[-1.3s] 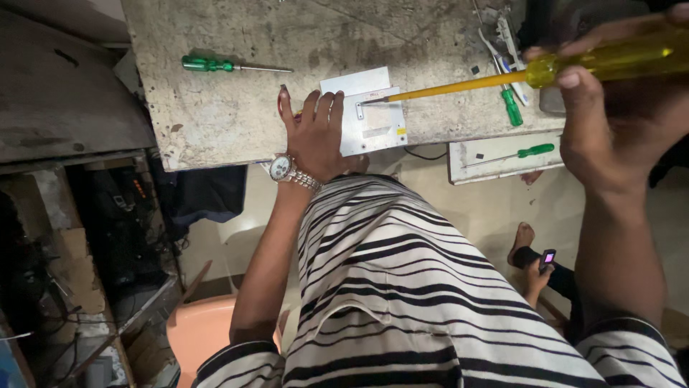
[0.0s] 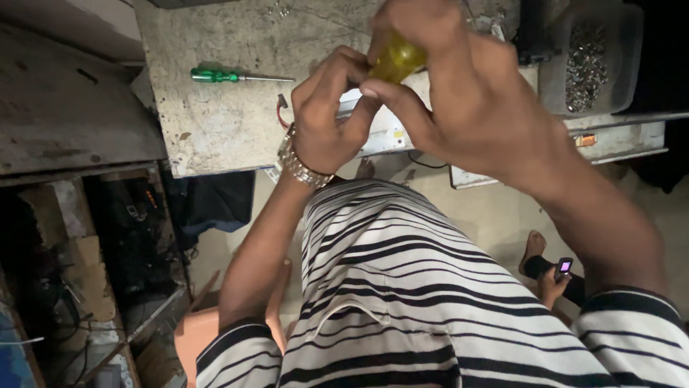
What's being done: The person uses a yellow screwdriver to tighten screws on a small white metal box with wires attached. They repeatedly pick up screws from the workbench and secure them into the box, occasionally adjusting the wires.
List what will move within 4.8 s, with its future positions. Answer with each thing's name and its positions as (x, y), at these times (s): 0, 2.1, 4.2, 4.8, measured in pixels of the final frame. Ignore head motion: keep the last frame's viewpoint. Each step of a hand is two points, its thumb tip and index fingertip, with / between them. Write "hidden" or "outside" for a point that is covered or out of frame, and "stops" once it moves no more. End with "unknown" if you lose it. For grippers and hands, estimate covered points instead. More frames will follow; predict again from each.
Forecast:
long yellow screwdriver: (392, 65) (383, 32) hidden (427, 27)
left hand: (376, 89)/(366, 78) (370, 59)/(368, 30) (393, 56)/(412, 29) (405, 60)/(413, 30)
right hand: (379, 87)/(407, 26) (402, 58)/(399, 3) (399, 37)/outside (403, 52)/outside

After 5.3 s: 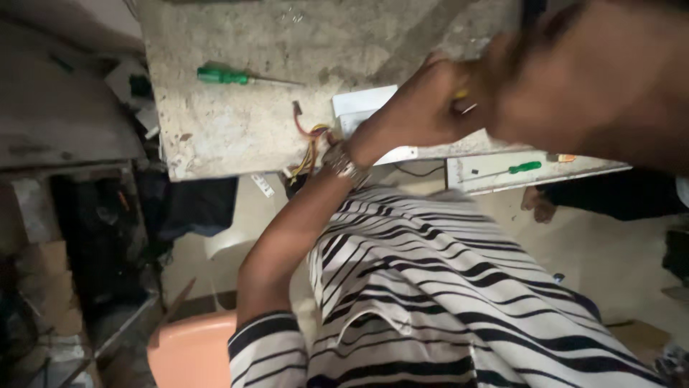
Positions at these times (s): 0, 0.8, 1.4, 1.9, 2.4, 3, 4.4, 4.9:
long yellow screwdriver: (462, 97) (539, 92) (547, 71) (540, 65) (474, 80) (441, 78) (420, 88) (430, 70)
left hand: (489, 118)/(481, 106) (540, 97)/(534, 82) (549, 92)/(551, 85) (522, 91)/(543, 75) (490, 117)/(476, 60) (429, 91)/(436, 57) (417, 94)/(413, 62) (416, 103)/(414, 58)
right hand: (519, 72)/(534, 48) (556, 75)/(560, 47) (615, 45)/(593, 27) (562, 80)/(552, 31) (506, 102)/(527, 48) (461, 96)/(492, 34) (442, 108)/(462, 62) (438, 94)/(470, 22)

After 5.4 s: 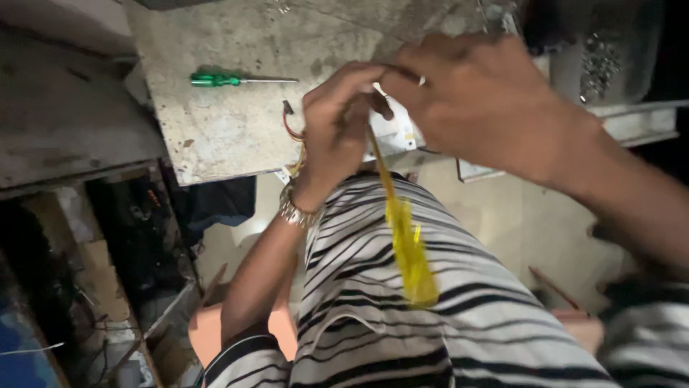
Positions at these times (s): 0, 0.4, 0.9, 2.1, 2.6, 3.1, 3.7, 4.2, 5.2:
long yellow screwdriver: (399, 216) (369, 252) (542, 133) (593, 211) (595, 231) (567, 226) (566, 242) (565, 233) (602, 221)
small silver screw: hidden hidden hidden hidden hidden (356, 212) (356, 226) (360, 229) (449, 196)
left hand: (370, 99)/(380, 75) (362, 175)/(379, 167) (315, 112)/(316, 103) (260, 32)/(265, 21) (266, 105)/(261, 109) (347, 230)/(342, 221) (353, 229)/(351, 223) (360, 235)/(355, 224) (383, 202)/(366, 145)
right hand: (413, 104)/(396, 74) (431, 263)/(399, 249) (545, 138)/(583, 119) (664, 261)/(634, 239) (668, 244)/(662, 242) (664, 235)/(644, 223) outside/(650, 245) (683, 238)/(650, 227) outside/(679, 245)

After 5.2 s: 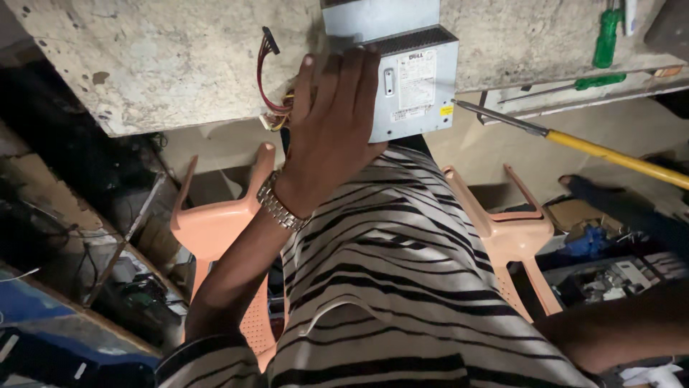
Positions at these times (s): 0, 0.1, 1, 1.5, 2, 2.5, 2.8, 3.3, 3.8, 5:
long yellow screwdriver: (614, 156) (614, 156) (601, 152) (600, 149) (593, 155) (574, 173) (576, 163) (573, 159) (512, 220) (475, 144)
small silver screw: (454, 101) (448, 100) (434, 96) (437, 92) (433, 95) (390, 110) (387, 104) (386, 103) (393, 151) hidden
left hand: (382, 124)/(369, 51) (386, 132)/(370, 56) (392, 133)/(372, 56) (386, 142)/(370, 55) (383, 134)/(363, 41) (379, 121)/(366, 31) (381, 120)/(371, 28) (378, 121)/(370, 28) (367, 75)/outside (462, 158)/(471, 149)
right hand: outside/(678, 194) outside/(678, 195) outside/(677, 201) outside/(668, 205) (686, 238)/(657, 218) (688, 247)/(657, 226) outside/(662, 227) outside/(668, 231) (505, 334)/(556, 272) (463, 200)/(562, 131)

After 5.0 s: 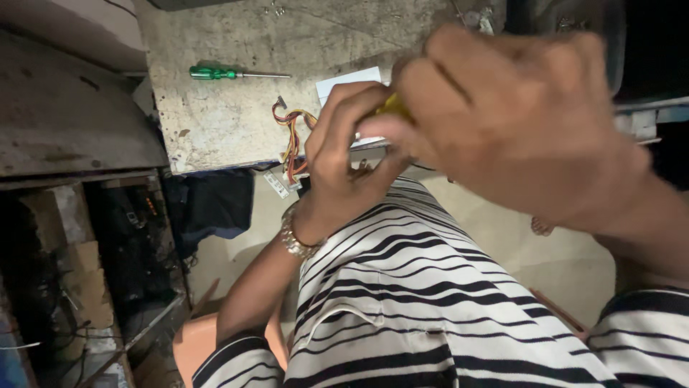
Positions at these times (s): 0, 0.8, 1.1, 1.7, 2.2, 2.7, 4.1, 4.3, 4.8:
long yellow screwdriver: (392, 106) (379, 106) (398, 115) (393, 136) (394, 136) (404, 124) hidden (453, 125) (411, 132)
left hand: (402, 144)/(389, 106) (361, 159)/(344, 87) (362, 154)/(351, 100) (362, 153)/(350, 100) (362, 153)/(351, 99) (363, 161)/(352, 101) (383, 145)/(389, 144) (398, 147)/(404, 134) (376, 152)/(406, 130)
right hand: (391, 133)/(429, 82) (394, 125)/(390, 79) (402, 138)/(395, 105) (406, 164)/(407, 142) (392, 167)/(396, 132) (419, 128)/(414, 131) (387, 66)/(368, 77) (489, 106)/(448, 115) (440, 95)/(402, 114)

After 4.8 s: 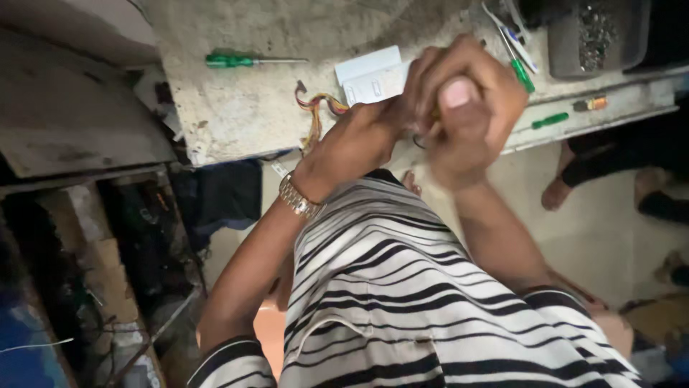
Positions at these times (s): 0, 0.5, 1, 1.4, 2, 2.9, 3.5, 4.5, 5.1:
long yellow screwdriver: (436, 112) (431, 95) (456, 82) (446, 98) (453, 103) (476, 137) (509, 176) hidden (563, 206)
left hand: (394, 135)/(426, 111) (388, 134)/(402, 131) (397, 124)/(423, 113) (402, 124)/(425, 114) (386, 145)/(412, 132) (290, 67)/(293, 56) (272, 33)/(274, 20) (307, 137)/(307, 128) (340, 159)/(339, 156)
right hand: (484, 70)/(434, 93) (451, 75)/(418, 104) (472, 53)/(436, 76) (497, 67)/(450, 65) (457, 105)/(419, 104) (583, 121)/(550, 114) (637, 184)/(598, 186) unknown

